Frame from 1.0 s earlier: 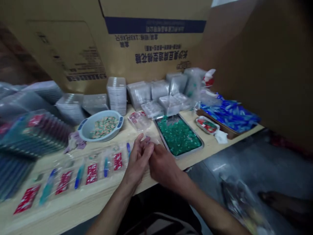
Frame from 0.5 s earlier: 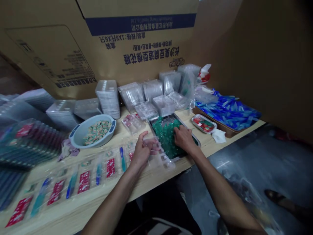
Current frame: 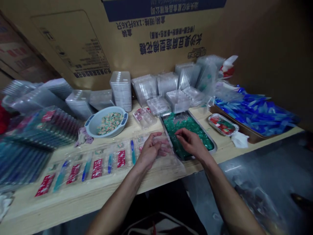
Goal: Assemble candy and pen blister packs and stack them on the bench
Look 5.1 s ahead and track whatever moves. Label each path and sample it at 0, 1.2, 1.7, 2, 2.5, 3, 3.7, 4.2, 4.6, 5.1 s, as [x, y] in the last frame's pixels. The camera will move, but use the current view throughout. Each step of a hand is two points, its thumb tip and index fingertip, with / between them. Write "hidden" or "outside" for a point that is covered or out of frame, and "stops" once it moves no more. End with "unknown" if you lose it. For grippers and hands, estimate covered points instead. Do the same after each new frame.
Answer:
clear plastic candy tray: [169, 153] [156, 160] [155, 159] [153, 156] [154, 150] [153, 148] [149, 152] [148, 149] [149, 148] [147, 146]
green candy: hidden [160, 140] [157, 142] [158, 142] [157, 146] [151, 141] [152, 133] [151, 137] stops
left hand: [165, 142]/[162, 135] [155, 145]/[154, 138] [153, 144]/[151, 136] [155, 142]/[151, 137] [151, 138]/[148, 137] [145, 136]/[139, 129] [144, 142]/[148, 134] [145, 143]/[142, 130] [148, 137]/[143, 136] [149, 138]/[140, 133]
right hand: [177, 137]/[176, 136] [161, 140]/[159, 139] [161, 144]/[157, 142] [162, 145]/[155, 141] [162, 143]/[156, 140] [162, 130]/[156, 128] [154, 134]/[154, 133] [152, 139]/[151, 136] [153, 141]/[150, 139] [180, 129]/[179, 126]

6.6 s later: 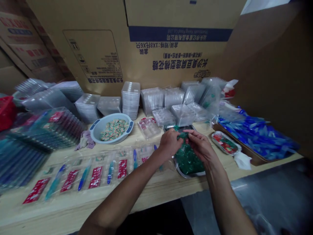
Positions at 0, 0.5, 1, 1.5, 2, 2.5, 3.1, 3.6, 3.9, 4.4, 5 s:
clear plastic candy tray: [185, 147] [194, 142] [199, 139] [197, 142] hidden hidden [164, 147] [154, 159] [148, 157] stops
green candy: hidden hidden hidden hidden [212, 140] [198, 141] [181, 142] [162, 148] [153, 146] [151, 149] [157, 152]
left hand: [179, 139]/[182, 140] [179, 139]/[182, 137] [185, 130]/[189, 130] [190, 130]/[190, 134] [178, 118]/[176, 124] [176, 142]/[171, 137] [162, 142]/[162, 139] [149, 151]/[146, 139] [152, 149]/[153, 148] [149, 152]/[149, 150] [149, 157]/[140, 140]
right hand: [187, 135]/[184, 132] [196, 134]/[193, 128] [201, 133]/[199, 127] [194, 134]/[191, 131] [212, 139]/[208, 136] [191, 149]/[191, 152] [182, 146]/[181, 143] [164, 150]/[163, 147] [156, 150]/[152, 145] [156, 151]/[152, 148] [162, 156]/[154, 151]

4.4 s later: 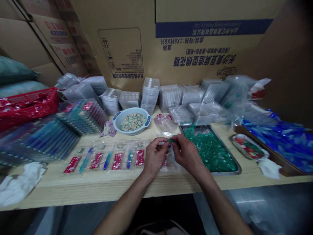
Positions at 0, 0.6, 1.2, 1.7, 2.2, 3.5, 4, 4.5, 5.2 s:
green candy: [176, 138] [175, 138] [169, 136] [177, 137] [174, 137] [167, 135] [168, 134] [169, 133] [166, 133]
green candy: [171, 141] [176, 144] [170, 142] [177, 142] [174, 142] hidden hidden hidden [168, 138]
green candy: hidden hidden hidden [204, 137] [191, 142] [171, 142] [169, 141] [171, 141] [175, 142]
left hand: [170, 142]/[168, 141] [169, 147]/[159, 132] [165, 145]/[162, 137] [171, 145]/[170, 138] [169, 145]/[167, 139] [169, 144]/[170, 143] [168, 145]/[170, 146] [167, 142]/[169, 143] [165, 144]/[163, 133]
right hand: [175, 143]/[172, 140] [181, 149]/[173, 143] [207, 142]/[202, 137] [206, 138]/[203, 136] [192, 141]/[189, 140] [171, 139]/[172, 142] [173, 144]/[171, 145] [175, 142]/[175, 144] [181, 143]/[177, 145]

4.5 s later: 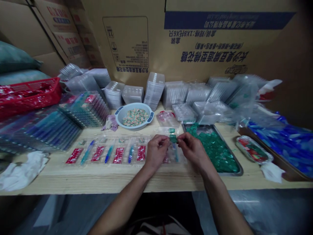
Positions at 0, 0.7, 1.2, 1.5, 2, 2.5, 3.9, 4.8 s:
green candy: [172, 131] [169, 130] [170, 130] [169, 129] [170, 130] [171, 132] [167, 126] [166, 129]
left hand: [169, 140]/[171, 140] [168, 142]/[166, 130] [170, 145]/[168, 130] [168, 145]/[166, 129] [166, 145]/[174, 141] [169, 142]/[172, 143] [164, 138]/[166, 131] [166, 143]/[162, 136]
right hand: [178, 140]/[177, 142] [183, 142]/[180, 143] [182, 139]/[180, 141] [179, 142]/[177, 145] [181, 138]/[181, 141] [176, 143]/[175, 145] [178, 140]/[179, 142] [188, 141]/[185, 138]

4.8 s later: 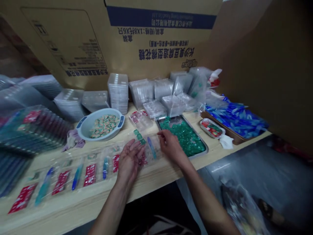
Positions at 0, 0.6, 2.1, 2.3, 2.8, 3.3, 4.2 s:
clear plastic candy tray: [139, 145] [142, 145] [138, 150] [140, 151] [141, 151] [140, 158] [140, 149]
green candy: [136, 133] [141, 132] [141, 137] [145, 138] [145, 136] [144, 135] [143, 134]
green candy: hidden [170, 138] [141, 143] [144, 147] [144, 147] [144, 149] [148, 151]
left hand: [139, 147]/[134, 141] [143, 147]/[137, 138] [138, 148]/[141, 148] [139, 151]/[141, 152] [140, 148]/[142, 148] [143, 149]/[144, 147] [135, 150]/[134, 140]
right hand: [160, 138]/[157, 136] [171, 136]/[173, 136] [144, 147]/[143, 148] [148, 144]/[147, 146] [143, 149]/[141, 145] [143, 148]/[146, 149] [150, 154]/[147, 153]

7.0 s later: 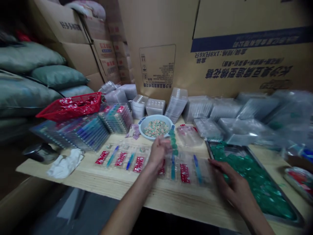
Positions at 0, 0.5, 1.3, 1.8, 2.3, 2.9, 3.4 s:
clear plastic candy tray: [169, 142] [147, 129] [157, 129] stops
clear plastic candy tray: hidden hidden hidden [195, 134] [202, 142] [193, 157] [205, 169]
left hand: [168, 141]/[164, 135] [149, 129]/[145, 123] [181, 157]/[175, 145] [182, 152]/[175, 137] [204, 153]/[206, 147] [195, 153]/[191, 144] [204, 162]/[206, 152]
right hand: [215, 170]/[208, 161] [219, 161]/[212, 156] [196, 170]/[193, 163] [191, 160]/[193, 146] [223, 155]/[212, 147] [242, 167]/[237, 163] [224, 159]/[220, 156]

